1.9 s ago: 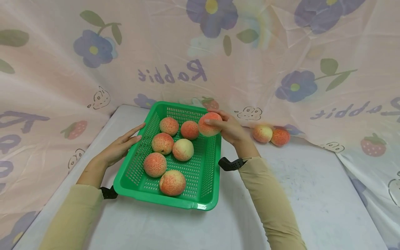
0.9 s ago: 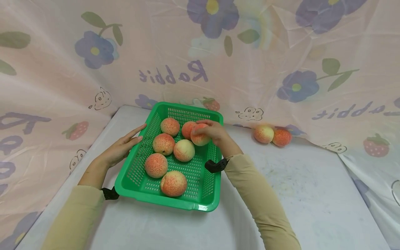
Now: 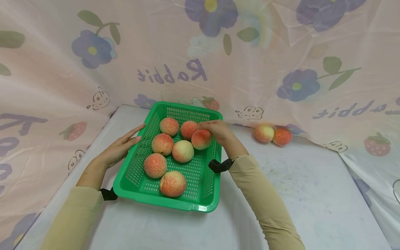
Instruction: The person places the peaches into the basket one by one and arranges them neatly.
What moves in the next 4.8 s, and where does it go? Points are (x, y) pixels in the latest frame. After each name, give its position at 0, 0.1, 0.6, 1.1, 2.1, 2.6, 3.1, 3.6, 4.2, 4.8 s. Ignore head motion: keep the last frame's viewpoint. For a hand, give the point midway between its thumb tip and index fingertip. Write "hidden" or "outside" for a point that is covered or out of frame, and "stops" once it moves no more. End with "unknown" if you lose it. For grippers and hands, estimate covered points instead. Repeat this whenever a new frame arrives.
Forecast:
pale yellow peach: (264, 133) (264, 133) (264, 133) (264, 133) (264, 133) (265, 131) (266, 132) (265, 131) (261, 133) (250, 132)
right hand: (199, 126) (201, 124) (212, 118) (225, 118) (254, 122) (266, 127) (270, 129) (268, 129) (265, 132) (256, 131)

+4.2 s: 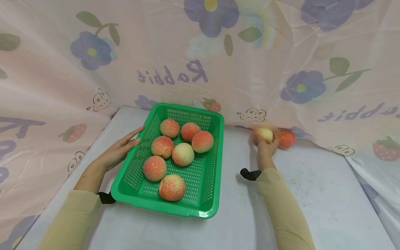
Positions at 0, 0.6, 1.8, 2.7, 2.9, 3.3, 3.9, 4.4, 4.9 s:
pale yellow peach: (263, 135) (252, 135) (241, 123) (219, 112) (214, 111) (199, 113) (185, 119) (179, 126) (179, 135)
right hand: (268, 134) (258, 133) (247, 121) (224, 109) (219, 108) (203, 110) (188, 116) (181, 121) (180, 132)

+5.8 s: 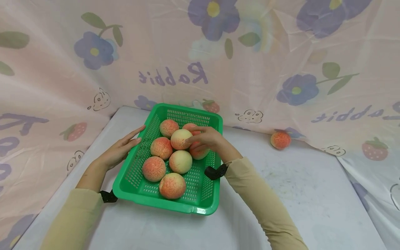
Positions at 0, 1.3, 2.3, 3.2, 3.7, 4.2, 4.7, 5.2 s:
right hand: (188, 136) (220, 128) (242, 129) (262, 128) (276, 128) (285, 131) (288, 134) (287, 136)

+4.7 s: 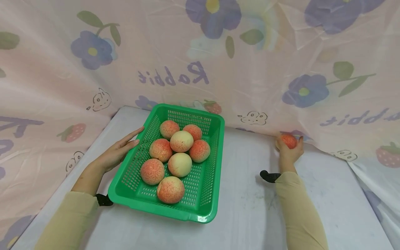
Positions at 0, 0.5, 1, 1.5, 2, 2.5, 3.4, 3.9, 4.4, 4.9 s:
red and yellow peach: (287, 142) (287, 143) (282, 143) (273, 139) (265, 135) (255, 131) (239, 134) (231, 136) (221, 141) (210, 149)
right hand: (294, 137) (293, 139) (289, 140) (279, 136) (269, 132) (259, 128) (243, 131) (235, 134) (224, 139) (211, 147)

